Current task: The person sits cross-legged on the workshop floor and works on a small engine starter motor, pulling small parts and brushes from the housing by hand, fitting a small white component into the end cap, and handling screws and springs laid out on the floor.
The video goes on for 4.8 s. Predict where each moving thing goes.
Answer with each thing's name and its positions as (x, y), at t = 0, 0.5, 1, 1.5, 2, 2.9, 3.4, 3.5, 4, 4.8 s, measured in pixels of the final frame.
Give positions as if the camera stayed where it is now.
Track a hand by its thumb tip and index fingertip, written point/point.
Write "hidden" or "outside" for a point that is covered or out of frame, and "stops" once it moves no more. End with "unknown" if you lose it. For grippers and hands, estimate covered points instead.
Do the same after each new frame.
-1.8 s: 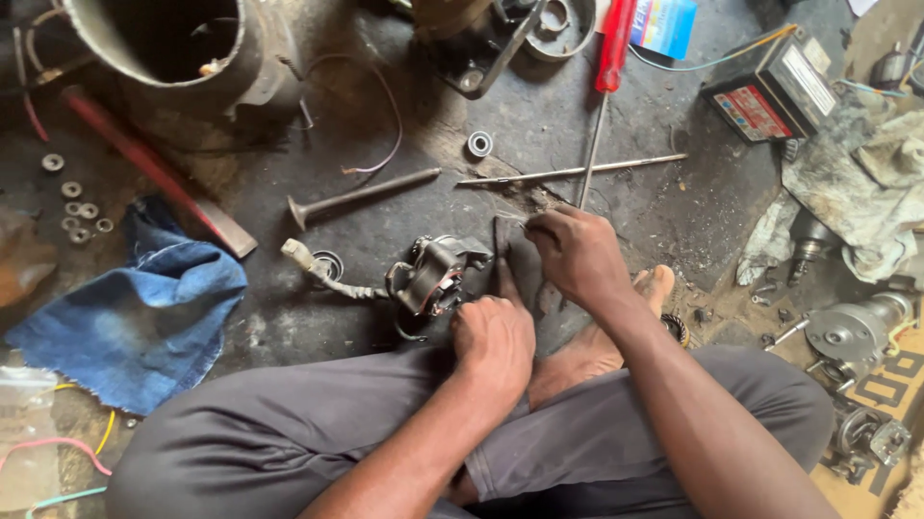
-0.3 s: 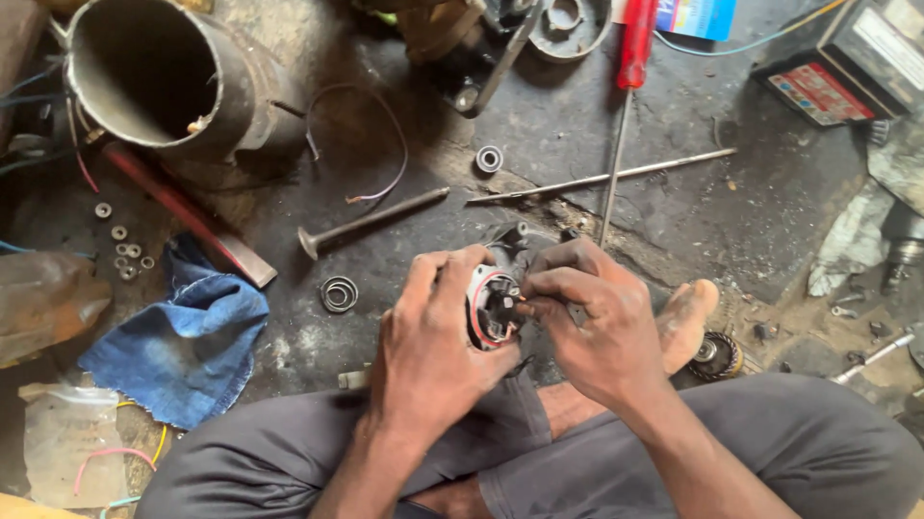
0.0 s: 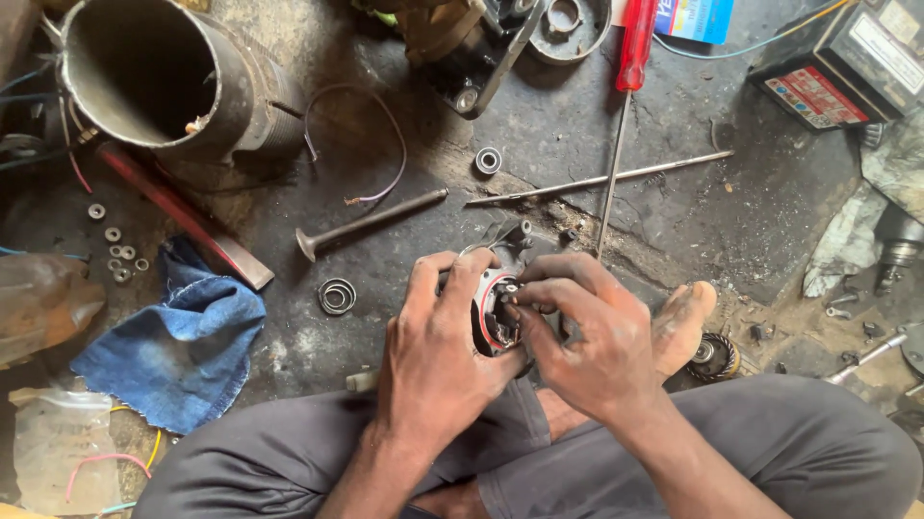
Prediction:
starter motor end housing with red seal: (497, 303) (513, 301) (516, 291) (517, 296) (523, 304) (525, 302) (524, 293) stops
small carbon brush with lead and ring terminal: (510, 297) (527, 309) (524, 306) (526, 318) (541, 313) (543, 314) (546, 308) (545, 306) (544, 307) (558, 300)
left hand: (516, 339)/(488, 252) (537, 343)/(502, 259) (507, 324)/(503, 272) (517, 332)/(500, 279) (526, 331)/(508, 284) (531, 334)/(508, 281) (530, 327)/(509, 277) (526, 325)/(505, 275) (530, 326)/(512, 280) (526, 324)/(514, 279)
right hand: (524, 310)/(526, 294) (551, 311)/(547, 310) (547, 321)/(549, 311) (550, 335)/(556, 318) (560, 335)/(565, 315) (552, 326)/(560, 311) (551, 324)/(562, 308) (549, 323)/(560, 306) (548, 323)/(562, 307) (564, 322)/(569, 303)

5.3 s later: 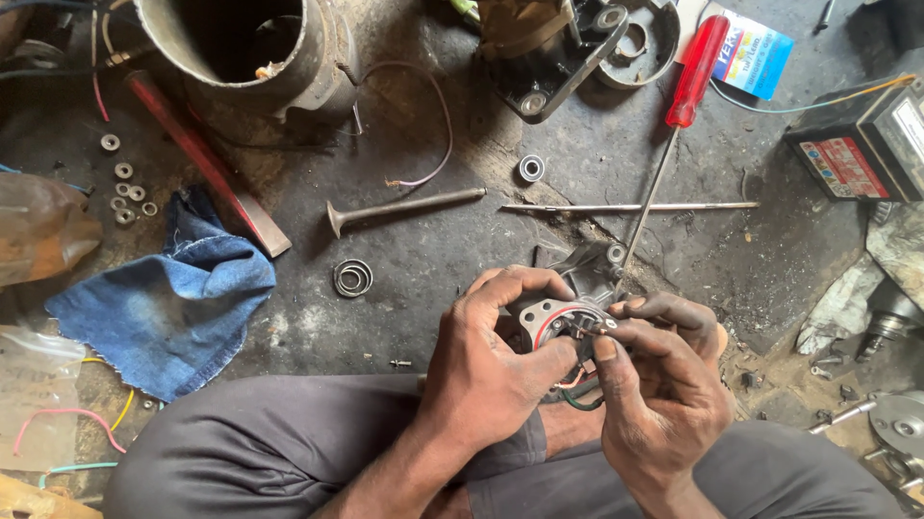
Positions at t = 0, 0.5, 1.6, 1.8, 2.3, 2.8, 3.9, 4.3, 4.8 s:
starter motor end housing with red seal: (563, 316) (566, 342) (546, 332) (545, 331) (564, 331) (564, 338) (567, 343) stops
small carbon brush with lead and ring terminal: (602, 326) (574, 318) (578, 350) (580, 342) (601, 344) (610, 346) (609, 357) stops
left hand: (563, 346)/(558, 297) (565, 345)/(564, 294) (552, 351)/(547, 304) (550, 346)/(547, 299) (585, 389)/(563, 284) (590, 404)/(565, 287) (604, 413)/(566, 291) (600, 414)/(570, 291) (591, 406)/(569, 292)
right hand: (602, 341)/(611, 328) (631, 349)/(645, 310) (583, 354)/(584, 332) (584, 351)/(593, 337) (599, 339)/(613, 329) (604, 346)/(621, 335) (609, 359)/(623, 345) (609, 359)/(622, 345) (604, 351)/(625, 342)

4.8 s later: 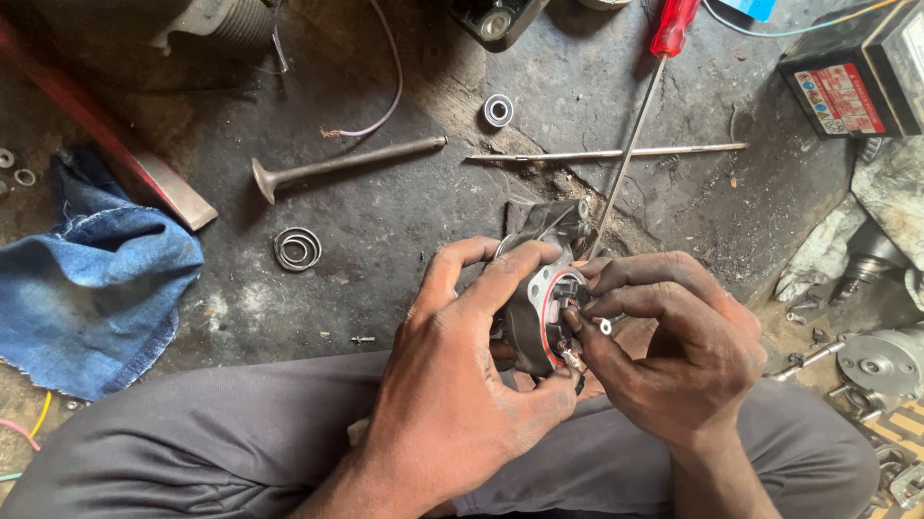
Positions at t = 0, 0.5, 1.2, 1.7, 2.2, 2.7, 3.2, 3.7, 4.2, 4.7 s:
starter motor end housing with red seal: (543, 307) (544, 304) (548, 305) (551, 309) (550, 311) (549, 311) (551, 309) (476, 274) (439, 268) (402, 265)
small carbon brush with lead and ring terminal: (589, 319) (590, 319) (597, 314) (598, 317) (598, 318) (601, 321) (604, 320) (647, 300) (797, 249) (804, 266)
left hand: (569, 375)/(541, 248) (575, 377)/(544, 247) (577, 379)/(543, 245) (586, 397)/(551, 257) (588, 398)/(548, 256) (590, 402)/(549, 256) (593, 397)/(551, 257) (486, 319)/(473, 213) (453, 296)/(442, 220) (554, 315)/(539, 284)
right hand: (582, 311)/(605, 301) (584, 313)/(603, 300) (593, 315)/(609, 299) (598, 326)/(607, 303) (596, 321)/(612, 302) (593, 320)/(613, 307) (594, 316)/(613, 306) (657, 317)/(680, 310) (812, 269)/(840, 245) (761, 260)/(787, 247)

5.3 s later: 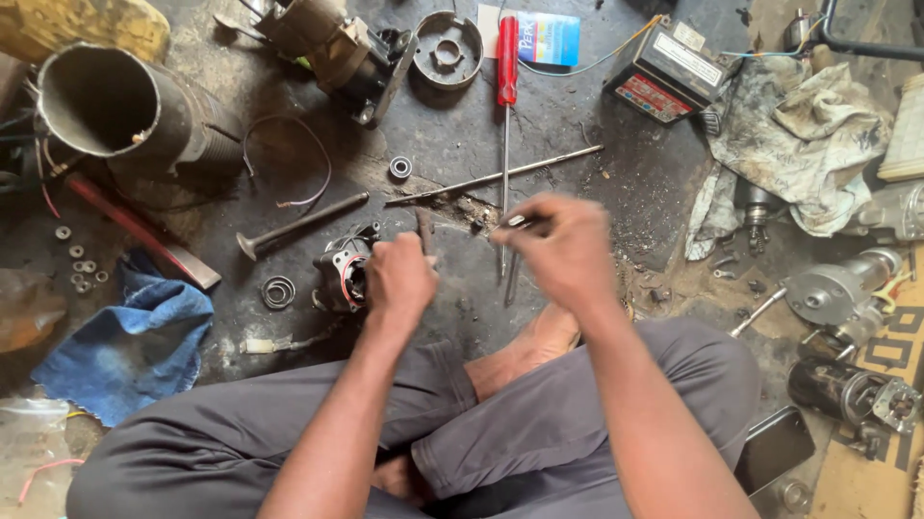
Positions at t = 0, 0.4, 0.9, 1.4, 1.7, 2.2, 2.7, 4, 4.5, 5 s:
small carbon brush with lead and ring terminal: (511, 222) (463, 234) (468, 235) (473, 217) (475, 225) (456, 231) (468, 226) (444, 232) hidden hidden
narrow dark sandpaper strip: (424, 229) (423, 234) (391, 227) stops
folded brown sandpaper piece: (481, 263) (472, 258) (460, 251) (460, 229) (461, 231) (443, 251) (439, 232) (438, 239) hidden hidden
left hand: (437, 252)/(423, 251) (434, 251)/(416, 206) (458, 273)/(432, 227) (468, 245)/(458, 233) (461, 235)/(470, 226) (456, 228)/(460, 212) (450, 252)/(445, 217) (429, 252)/(434, 211) (420, 250)/(432, 202) (419, 245)/(413, 228)
right hand: (496, 229)/(506, 213) (445, 232)/(446, 218) (450, 229)/(460, 222) (461, 211)/(471, 208) (460, 215)/(471, 214) (455, 247)/(455, 235) (441, 219)/(448, 208) (420, 224)/(412, 205) (407, 224)/(406, 209) (398, 230)/(377, 206)

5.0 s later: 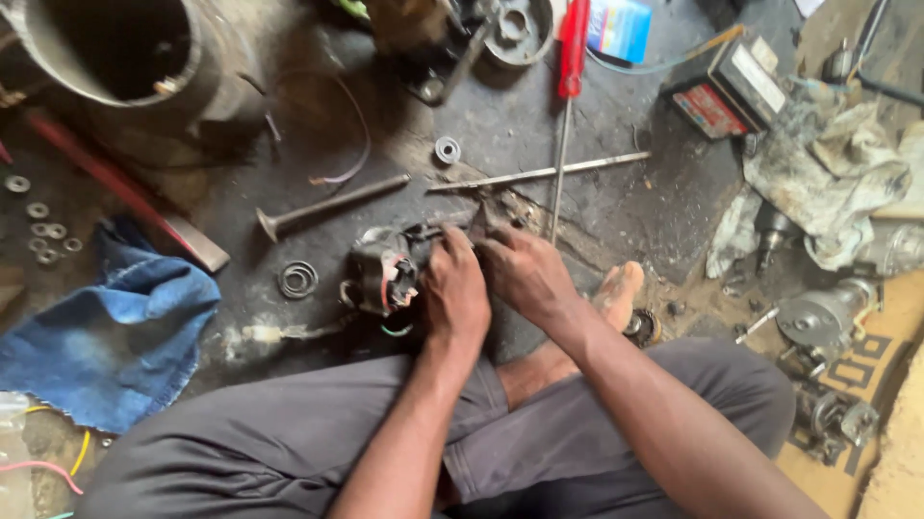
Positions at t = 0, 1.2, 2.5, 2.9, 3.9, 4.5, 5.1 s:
folded brown sandpaper piece: hidden (487, 240) (495, 253) (498, 261) (500, 246) (502, 251) (502, 241)
left hand: (461, 243)/(455, 222) (520, 326)/(503, 307) (534, 325)/(519, 306) (549, 333)/(520, 304) (538, 332)/(521, 302) (544, 325)/(525, 298) (540, 324)/(516, 293)
right hand: (464, 234)/(443, 205) (458, 237)/(435, 222) (456, 237)/(446, 223) (445, 238)/(424, 225) (443, 219)/(433, 216) (445, 227)/(427, 220) (456, 230)/(442, 221)

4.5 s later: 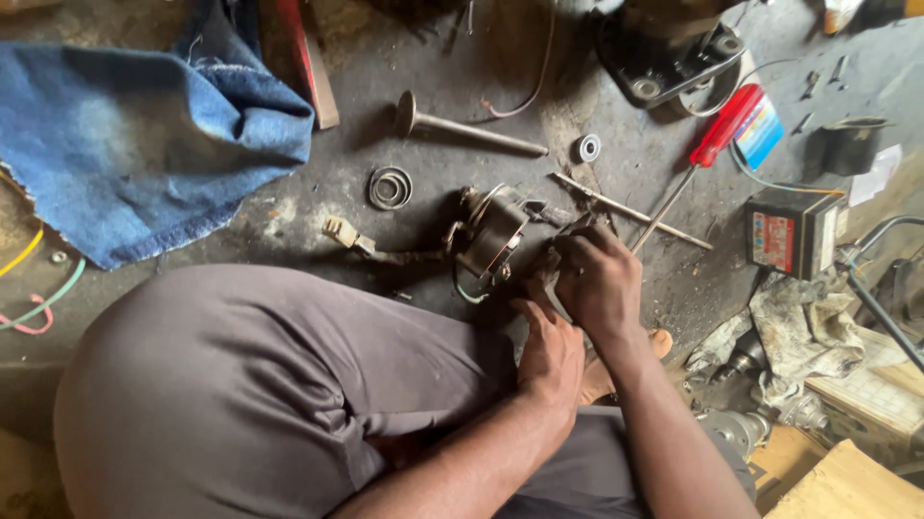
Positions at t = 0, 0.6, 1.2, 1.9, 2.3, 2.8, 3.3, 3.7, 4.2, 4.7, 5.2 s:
folded brown sandpaper piece: (546, 268) (554, 260) (565, 246) (560, 247) (561, 245) (561, 241) (556, 258) (553, 257) (560, 245) stops
right hand: (556, 231)/(545, 215) (562, 239)/(553, 223) (532, 260)/(526, 248) (538, 264)/(531, 253) (537, 259)/(537, 248) (537, 261)/(530, 244) (584, 222)/(588, 223) (568, 215)/(577, 229) (538, 236)/(547, 225) (535, 256)/(534, 236) (528, 256)/(535, 240)

